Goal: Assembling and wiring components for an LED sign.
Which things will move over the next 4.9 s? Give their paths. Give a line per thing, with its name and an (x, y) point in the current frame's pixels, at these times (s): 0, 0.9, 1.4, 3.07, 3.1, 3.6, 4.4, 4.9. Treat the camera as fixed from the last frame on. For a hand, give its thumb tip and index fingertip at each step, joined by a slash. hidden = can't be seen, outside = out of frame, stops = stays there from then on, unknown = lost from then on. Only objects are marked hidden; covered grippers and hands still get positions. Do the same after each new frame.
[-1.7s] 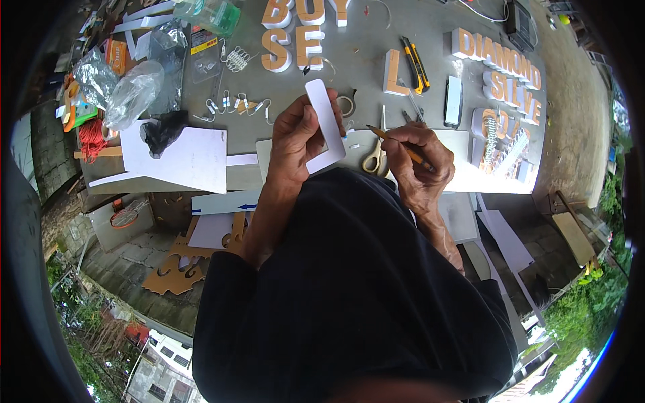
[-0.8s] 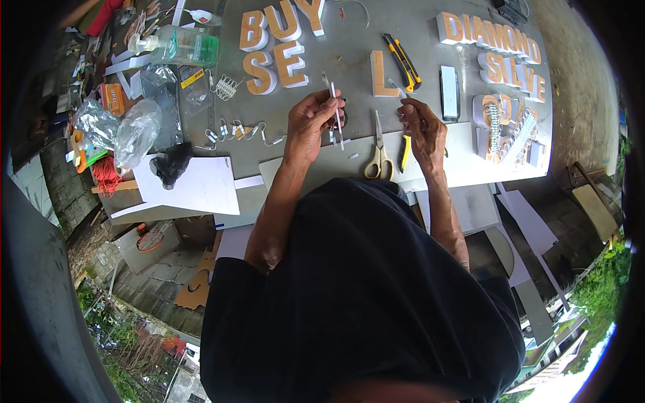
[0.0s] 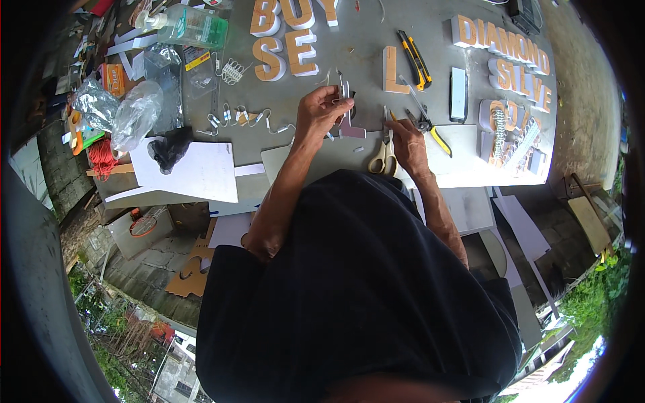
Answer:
white L-shaped letter panel with wire: (347, 116) (305, 138) (308, 128) stops
string of white LED modules: (262, 117) (262, 117) (262, 117) (259, 119) (259, 119) (260, 118) (257, 126) (246, 135)
left hand: (351, 101)/(345, 93) (307, 119)/(300, 117) (310, 104)/(299, 105) (295, 142)/(295, 133) (295, 142)/(296, 132) (294, 146)/(297, 136) (276, 148)/(279, 138) (301, 147)/(299, 137)
right hand: (395, 133)/(387, 124) (397, 131)/(391, 117) (405, 118)/(405, 108) (315, 158)/(320, 156) (316, 158)/(322, 155) (310, 137)/(324, 137) (314, 133)/(321, 137) (324, 135)/(324, 137)

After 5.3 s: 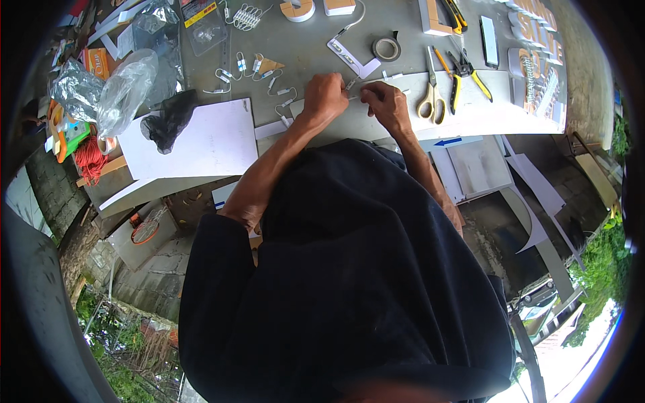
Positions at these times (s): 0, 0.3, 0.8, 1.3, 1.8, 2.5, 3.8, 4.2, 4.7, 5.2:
left hand: (347, 93)/(339, 85) (348, 97)/(350, 95) (355, 96)/(356, 96) (351, 98)/(354, 100) (352, 95)/(355, 96) (364, 90)/(362, 97) (351, 76)/(354, 62) (351, 74)/(356, 63) (352, 72)/(347, 60) (350, 69)/(344, 60)
right hand: (365, 91)/(363, 90) (362, 87)/(358, 92) (361, 85)/(358, 91) (359, 87)/(360, 97) (389, 95)/(392, 82) (365, 99)/(373, 99) (365, 78)/(369, 87) (366, 78)/(370, 86) (365, 72)/(370, 80) (365, 70)/(369, 78)

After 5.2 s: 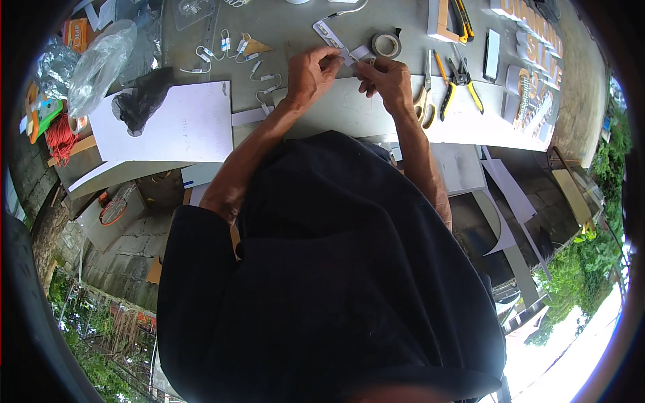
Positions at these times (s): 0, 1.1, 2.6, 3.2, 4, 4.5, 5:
white L-shaped letter panel with wire: (338, 44) (335, 45) (343, 57) (340, 63) (336, 65) (334, 60) (337, 59)
left hand: (342, 60)/(337, 50) (339, 57)/(338, 49) (338, 56)/(344, 51) (337, 58)/(338, 57) (328, 58)/(335, 55) stops
right hand: (359, 64)/(361, 72) (351, 58)/(354, 65) (350, 58)/(354, 63) (361, 64)/(358, 66) (343, 71)/(348, 61) (344, 67)/(349, 62) (345, 66)/(348, 63)

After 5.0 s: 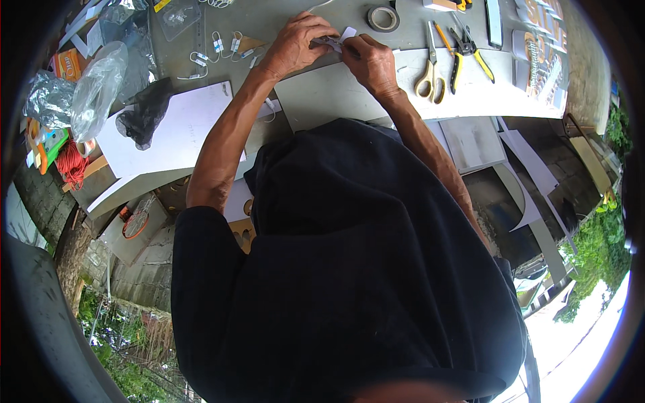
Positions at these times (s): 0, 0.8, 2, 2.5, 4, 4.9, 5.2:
left hand: (327, 46)/(337, 33) (330, 47)/(335, 38) (329, 47)/(334, 39) (330, 48)/(333, 40) (334, 45)/(337, 35) (330, 48)/(334, 46) (329, 51)/(335, 45)
right hand: (344, 49)/(347, 45) (342, 51)/(344, 48) (348, 54)/(349, 51) (347, 58)/(347, 44) (351, 62)/(340, 50) (357, 53)/(354, 46) (348, 47)/(346, 40)

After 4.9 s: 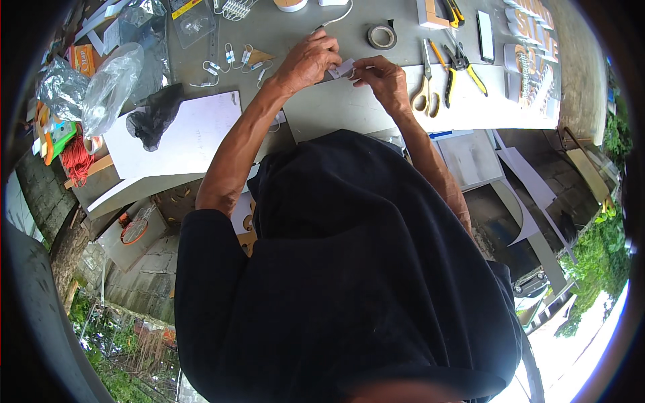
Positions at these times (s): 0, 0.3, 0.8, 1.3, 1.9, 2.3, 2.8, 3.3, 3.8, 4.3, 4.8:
white L-shaped letter panel with wire: (334, 70) (333, 69) (313, 54) (313, 54) (313, 54) (313, 54) (309, 57) (311, 55) (313, 55) stops
left hand: (333, 65)/(337, 63) (332, 67)/(338, 62) (346, 77)/(341, 65) (337, 75)/(333, 71) (335, 76)/(333, 72) (338, 82)/(336, 75) (331, 87)/(331, 82) (320, 85)/(319, 62) (321, 78)/(320, 65) (323, 77)/(323, 68) (323, 78)/(323, 70)
right hand: (358, 71)/(355, 64) (349, 64)/(349, 58) (345, 67)/(349, 50) (338, 69)/(339, 65) (363, 70)/(361, 67) (355, 85)/(354, 72) (343, 88)/(342, 82) (338, 78)/(337, 73) stops

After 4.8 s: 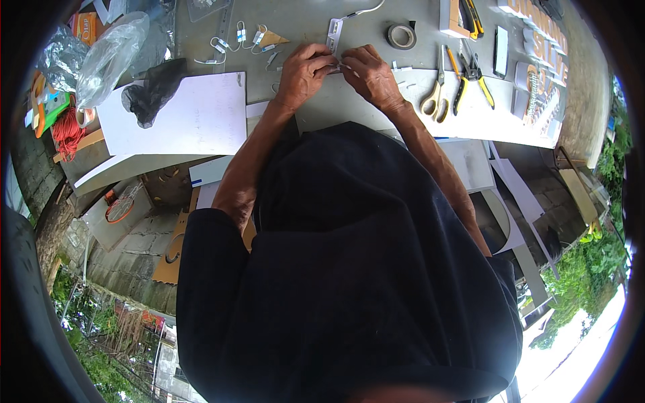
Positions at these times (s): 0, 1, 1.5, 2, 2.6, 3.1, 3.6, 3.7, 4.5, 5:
right hand: (346, 70)/(345, 63) (353, 71)/(354, 65) (354, 71)/(354, 66) (355, 71)/(356, 65) (354, 74)/(349, 62) (356, 81)/(343, 63) (354, 85)/(345, 64) (354, 85)/(345, 64) (366, 76)/(352, 57) (358, 81)/(347, 61)

